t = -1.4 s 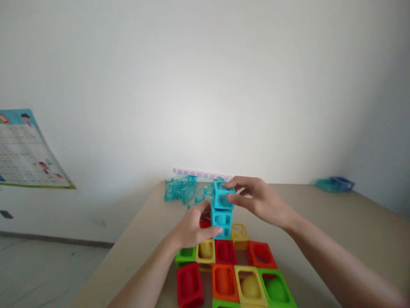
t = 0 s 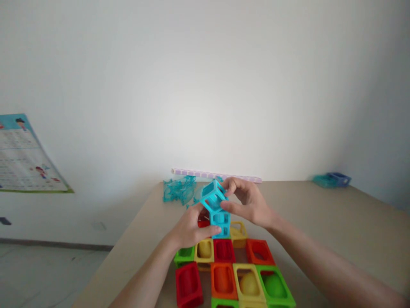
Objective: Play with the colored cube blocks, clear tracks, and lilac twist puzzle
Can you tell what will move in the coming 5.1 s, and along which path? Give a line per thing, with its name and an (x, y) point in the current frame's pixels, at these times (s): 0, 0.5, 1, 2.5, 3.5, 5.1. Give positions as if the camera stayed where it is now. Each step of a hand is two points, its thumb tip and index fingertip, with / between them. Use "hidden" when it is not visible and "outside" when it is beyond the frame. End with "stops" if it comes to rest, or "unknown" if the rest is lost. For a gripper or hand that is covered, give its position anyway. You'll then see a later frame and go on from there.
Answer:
blue two-cube block: (220, 224) (219, 221) (256, 215) (310, 212) stops
blue cube block: (213, 196) (218, 194) (245, 187) hidden (280, 207) (280, 207)
red cube block: (189, 285) (189, 285) (189, 285) (189, 285) (189, 285) (193, 208)
red cube block: (204, 222) (204, 222) (204, 222) (204, 222) (204, 222) (187, 226)
left hand: (221, 230)/(218, 215) (220, 227)/(218, 208) (225, 240)/(224, 219) (194, 212)/(192, 218) (200, 211)/(196, 223) (193, 216)/(196, 215)
right hand: (222, 204)/(231, 198) (222, 207)/(228, 194) (253, 204)/(246, 191) (264, 199)/(258, 193) (233, 233)/(230, 236) (198, 209)/(197, 217)

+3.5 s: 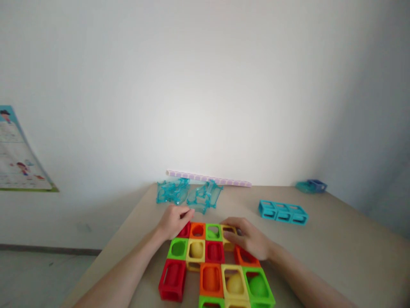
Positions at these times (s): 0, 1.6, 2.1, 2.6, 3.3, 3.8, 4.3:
red cube block: (172, 280) (189, 208) (195, 212) (199, 206) (202, 200) stops
red cube block: (183, 230) (182, 225) (176, 206) (184, 193) (186, 199) (187, 202) (187, 202)
left hand: (194, 212)/(189, 224) (187, 217)/(189, 216) (177, 199)/(178, 194) (186, 201)/(182, 185) (192, 209)/(188, 194) (191, 212)/(191, 194) (191, 213)/(192, 197)
right hand: (224, 233)/(221, 236) (193, 209)/(192, 217) (196, 218)/(188, 215) (203, 205)/(201, 204) (208, 200)/(201, 190) (204, 196)/(200, 196) (205, 195)/(202, 207)

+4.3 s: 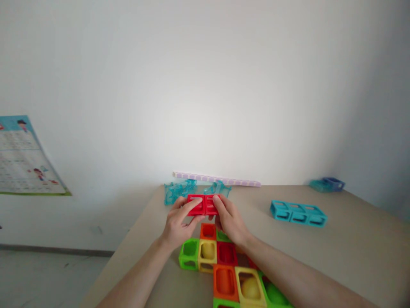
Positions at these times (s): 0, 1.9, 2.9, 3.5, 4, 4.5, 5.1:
red cube block: (211, 204) (212, 206) (208, 204) (210, 206) (212, 208) (205, 207) (202, 206)
red cube block: (196, 204) (198, 204) (197, 201) (198, 203) (200, 204) (190, 200) (187, 200)
red cube block: (227, 254) (227, 254) (227, 254) (221, 248) (225, 248) (229, 209) (218, 212)
left hand: (201, 215)/(201, 199) (200, 215)/(205, 205) (208, 240)/(198, 236) (206, 239)/(199, 237) (206, 238)/(203, 237) (194, 209)/(190, 192) (194, 206)/(188, 193)
right hand: (214, 197)/(211, 209) outside (245, 253)/(239, 235) (231, 265)/(225, 242) (229, 252)/(236, 245) (246, 213)/(225, 209) (223, 221)/(217, 222)

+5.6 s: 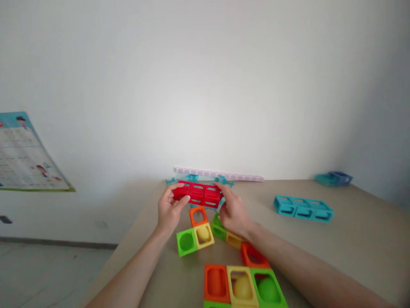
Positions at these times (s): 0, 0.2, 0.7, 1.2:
red cube block: (183, 191) (186, 194) (187, 195) (190, 186)
red cube block: (213, 197) (216, 202) (217, 205) (220, 202)
left hand: (190, 197)/(183, 187) (192, 199)/(185, 188) (194, 201)/(187, 187) (203, 213)/(204, 198)
right hand: (224, 211)/(213, 186) (211, 210)/(209, 193) (207, 211)/(210, 197) (209, 208)/(213, 193)

